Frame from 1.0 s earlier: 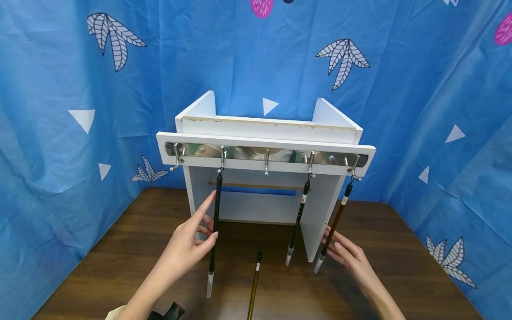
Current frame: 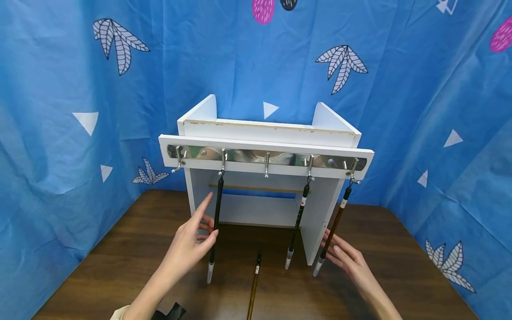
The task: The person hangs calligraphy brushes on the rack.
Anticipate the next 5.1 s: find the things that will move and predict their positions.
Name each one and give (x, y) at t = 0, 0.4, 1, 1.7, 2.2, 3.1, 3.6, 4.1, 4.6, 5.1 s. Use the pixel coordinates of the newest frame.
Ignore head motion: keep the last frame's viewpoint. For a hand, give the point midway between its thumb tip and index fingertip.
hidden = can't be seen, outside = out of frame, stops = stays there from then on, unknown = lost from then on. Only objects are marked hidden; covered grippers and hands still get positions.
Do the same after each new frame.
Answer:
dark green calligraphy brush: (215, 230) (218, 228) (218, 228) (223, 225) stops
left hand: (213, 216) (217, 220) (218, 226) (224, 229) (224, 230) (225, 229) (227, 233) (221, 247) (220, 276) (248, 288)

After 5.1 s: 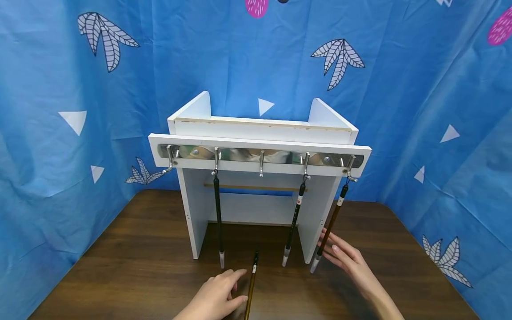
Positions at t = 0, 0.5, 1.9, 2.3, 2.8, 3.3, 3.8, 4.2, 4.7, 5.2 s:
golden-brown calligraphy brush: (250, 298) (250, 298) (247, 295) (248, 297) (247, 299) (246, 297) (247, 297) (248, 290) (244, 283) (236, 279)
left hand: (246, 289) (253, 292) (250, 293) (251, 295) (251, 296) (251, 296) (250, 294) (255, 281) (249, 271) (241, 265)

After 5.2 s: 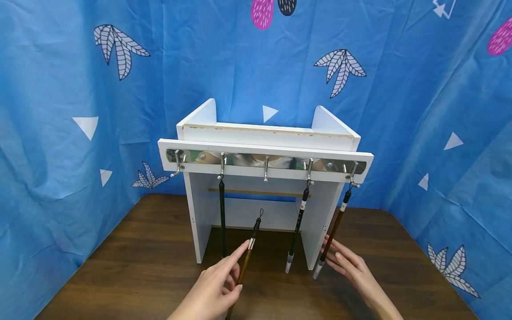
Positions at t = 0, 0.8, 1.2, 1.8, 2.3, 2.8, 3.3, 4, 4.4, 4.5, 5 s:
golden-brown calligraphy brush: (240, 280) (234, 275) (232, 273) (232, 272) (230, 270) (222, 266) (216, 262) (188, 249) (183, 246) (180, 246) (171, 244)
left hand: (244, 267) (237, 263) (236, 262) (235, 262) (232, 259) (224, 255) (216, 252) (184, 237) (178, 235) (176, 235) (167, 233)

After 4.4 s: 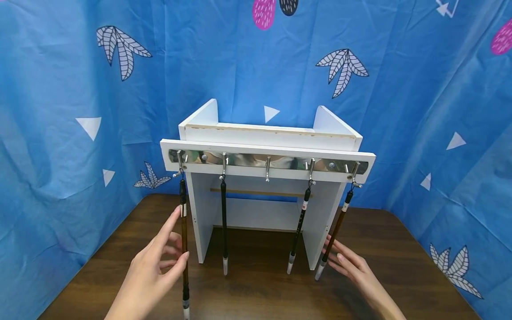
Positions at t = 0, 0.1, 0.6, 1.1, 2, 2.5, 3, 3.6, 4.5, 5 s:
golden-brown calligraphy brush: (185, 246) (182, 245) (173, 244) (172, 246) (173, 247) (173, 248) (171, 249) (168, 249) (171, 245) (177, 242)
left hand: (180, 235) (178, 235) (169, 233) (168, 234) (170, 236) (169, 237) (167, 238) (164, 240) (168, 235) (173, 232)

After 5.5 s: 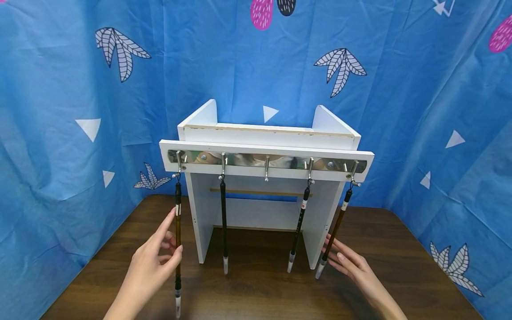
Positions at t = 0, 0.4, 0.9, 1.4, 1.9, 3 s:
golden-brown calligraphy brush: (178, 242) (181, 239) (184, 235) (185, 231) (184, 231) (190, 228)
left hand: (175, 231) (177, 231) (181, 231) (182, 233) (183, 238) unknown

